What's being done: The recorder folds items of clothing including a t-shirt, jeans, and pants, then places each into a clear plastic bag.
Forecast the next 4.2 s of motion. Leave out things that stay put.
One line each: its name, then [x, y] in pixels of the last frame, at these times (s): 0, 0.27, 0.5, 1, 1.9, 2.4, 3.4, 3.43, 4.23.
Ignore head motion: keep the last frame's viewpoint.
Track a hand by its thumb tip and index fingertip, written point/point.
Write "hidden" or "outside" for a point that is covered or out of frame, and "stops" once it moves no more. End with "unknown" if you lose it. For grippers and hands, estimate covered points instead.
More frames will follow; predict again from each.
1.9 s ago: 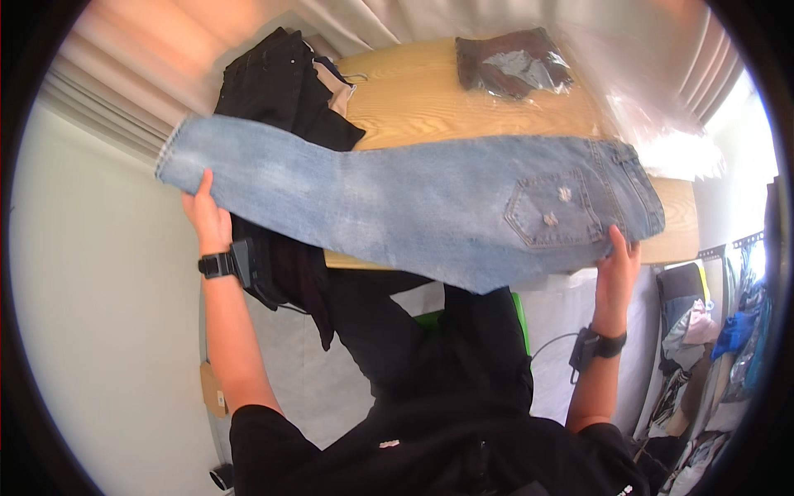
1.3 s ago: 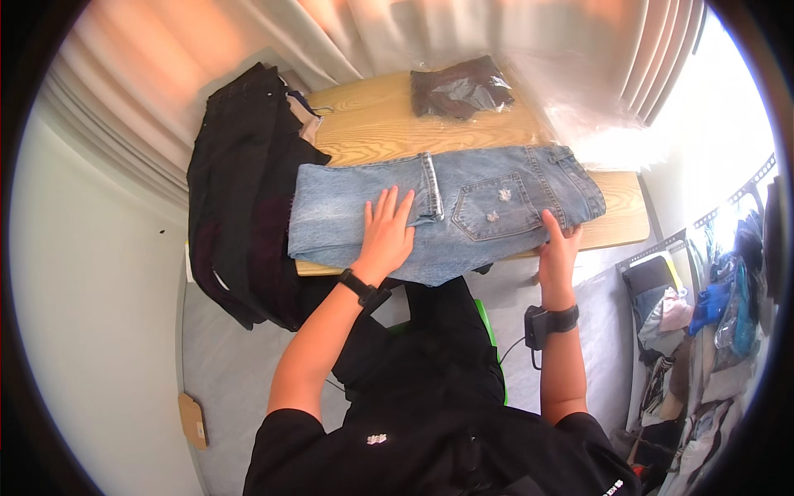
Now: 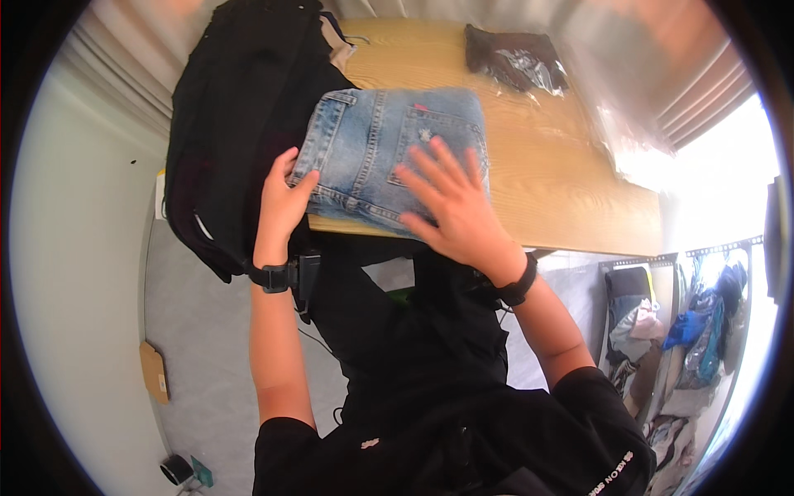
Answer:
light blue jeans: [391, 155] [399, 164] [406, 164] [455, 192] [483, 201] [523, 202] [467, 240] [459, 242] [459, 226]
clear plastic bag: hidden hidden hidden hidden [282, 134] [280, 108] [350, 103] [343, 108] [297, 149]
left hand: [315, 172]/[298, 152] [315, 184]/[311, 161] [314, 189]/[311, 164] [411, 302]/[403, 264] [275, 192]/[243, 158] [349, 155]/[332, 127] [339, 160]/[339, 160] [336, 167]/[336, 169] [358, 257]/[376, 246]
right hand: [409, 221]/[404, 172] [436, 204]/[446, 158] [442, 160]/[459, 119] [630, 154]/[630, 141] [475, 264]/[462, 256] [546, 263]/[534, 253] [541, 291]/[527, 293] [534, 290]/[521, 294] [521, 251]/[509, 252]

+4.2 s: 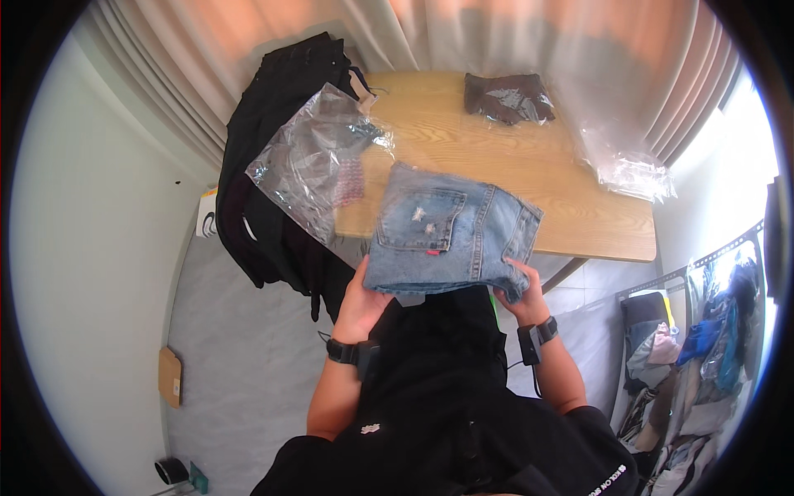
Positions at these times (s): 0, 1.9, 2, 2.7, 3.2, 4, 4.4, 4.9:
light blue jeans: [453, 233] [453, 203] [452, 203] [452, 200] [446, 203] [432, 200] stops
clear plastic bag: [325, 167] [326, 148] [326, 148] [345, 133] [339, 131] [343, 131] [328, 139] [329, 144]
left hand: [367, 255]/[384, 250] [368, 220]/[361, 210] [366, 219]/[360, 207] [361, 217]/[360, 203] [357, 211]/[357, 200] [353, 211]/[351, 206] [364, 225]/[365, 217] [374, 228]/[373, 218]
right hand: [511, 257]/[500, 259] [417, 230]/[419, 217] [416, 228]/[418, 215] [406, 215]/[409, 207] [394, 209]/[397, 203] [381, 204]/[368, 201] [381, 310]/[365, 284] [498, 227]/[485, 229]

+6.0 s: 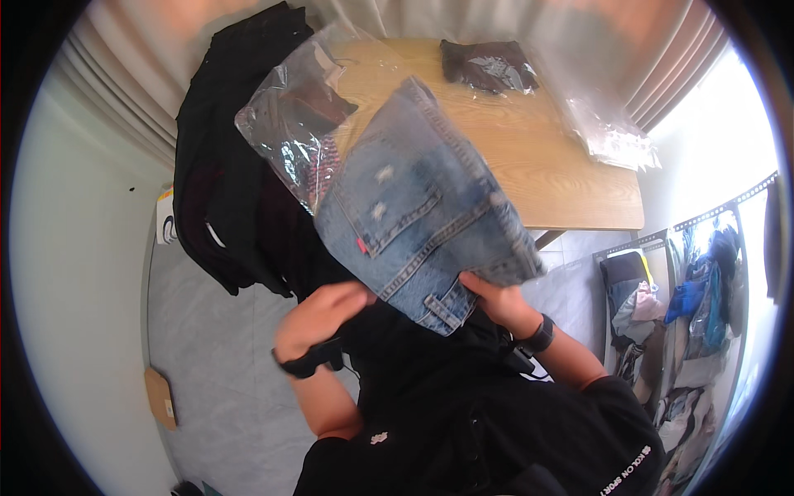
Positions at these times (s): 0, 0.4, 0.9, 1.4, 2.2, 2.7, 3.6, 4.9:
light blue jeans: [422, 211] [438, 213] [459, 175] [502, 197] [467, 203] [453, 181] [426, 170] [505, 54]
clear plastic bag: [316, 124] [320, 106] [397, 89] [467, 115] [438, 146] [433, 150] [419, 160] [501, 63]
left hand: [365, 304]/[374, 298] [413, 189]/[429, 157] [442, 220]/[470, 191] [391, 205]/[371, 190] [413, 204]/[425, 207] [409, 216]/[421, 214] [422, 237]/[420, 210] [385, 221]/[379, 197]
right hand: [469, 273]/[465, 247] [453, 298]/[451, 273] [471, 298]/[469, 276] [529, 253]/[524, 229] [481, 246]/[466, 243] [465, 218]/[449, 217] [434, 220]/[433, 204] [502, 65]/[497, 60]

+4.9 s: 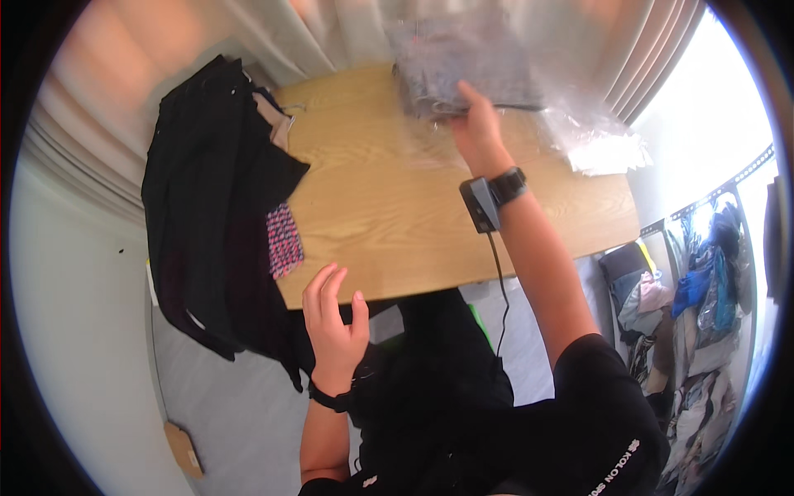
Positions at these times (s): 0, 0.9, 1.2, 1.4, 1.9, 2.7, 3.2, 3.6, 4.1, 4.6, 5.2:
black jeans: [198, 192] [206, 181] [204, 190] [239, 221] [347, 295] [447, 326] [494, 385] [461, 304] [476, 157] [480, 153] [497, 155]
left hand: [354, 294]/[342, 272] [226, 212]/[210, 194] [203, 201]/[208, 201] [255, 285]/[256, 276] [405, 415]/[417, 414] [318, 367]/[302, 357] [215, 395]/[204, 389] [89, 315]/[86, 314] [183, 156]/[181, 159] [222, 136]/[210, 142] [221, 147]/[204, 137]
right hand: [464, 82]/[458, 75] [497, 193]/[493, 182] [514, 217]/[515, 200] [510, 192]/[504, 170] [359, 214]/[379, 162] [545, 423]/[595, 413] unknown

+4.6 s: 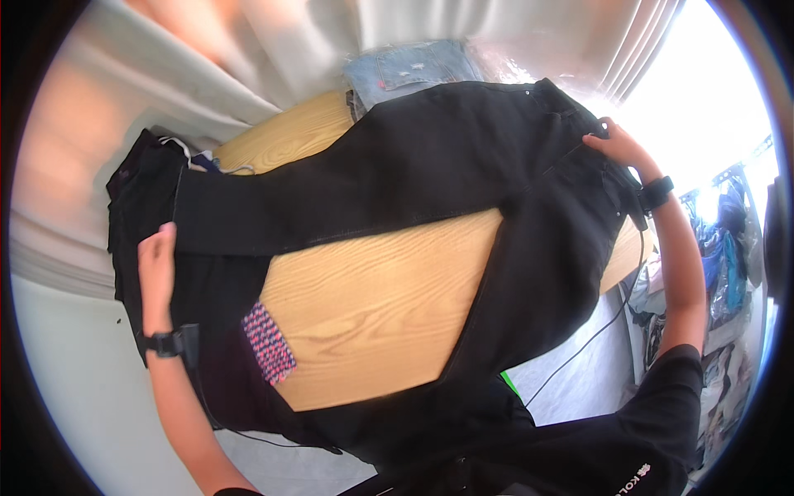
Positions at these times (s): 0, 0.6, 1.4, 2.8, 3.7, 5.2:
black jeans: [465, 174] [496, 194] [493, 184] [483, 324] [422, 206] [422, 298]
left hand: [169, 229]/[161, 232] [172, 241]/[151, 233] [342, 454]/[339, 453] [244, 433]/[224, 411] [176, 202]/[170, 208] [160, 300]/[156, 299]
right hand: [586, 133]/[598, 117] [620, 153]/[626, 143] [649, 213]/[644, 207] [668, 266]/[674, 244] [626, 170]/[621, 169] [632, 215]/[627, 207]

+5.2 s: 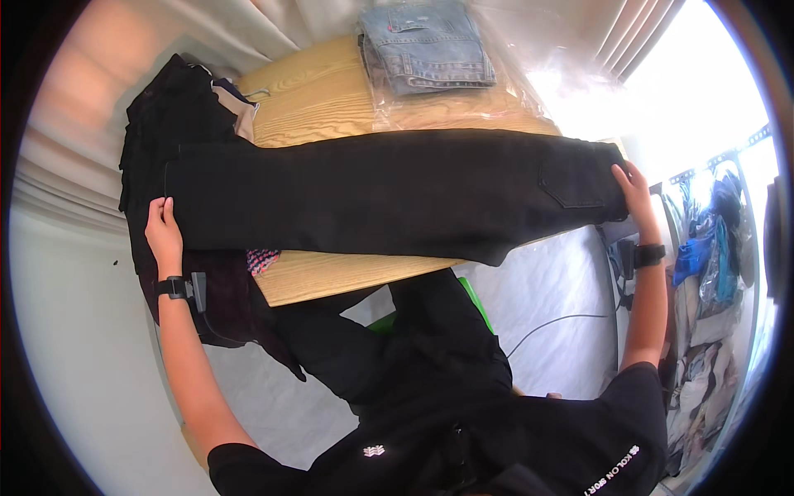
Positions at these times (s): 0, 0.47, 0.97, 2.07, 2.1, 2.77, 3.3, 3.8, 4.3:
left hand: [166, 199]/[163, 200] [171, 180]/[167, 183] [182, 185]/[162, 196] [156, 227]/[143, 226] [156, 227]/[144, 226] [458, 291]/[446, 259] [462, 276]/[446, 252] [472, 251]/[483, 258] [465, 258]/[471, 257]
right hand: [614, 165]/[611, 160] [618, 174]/[620, 168] [616, 191]/[617, 187] [604, 176]/[606, 160] [606, 177]/[607, 161] [607, 178]/[613, 168] [602, 178]/[609, 168] [600, 177]/[613, 169] [532, 189]/[533, 164]

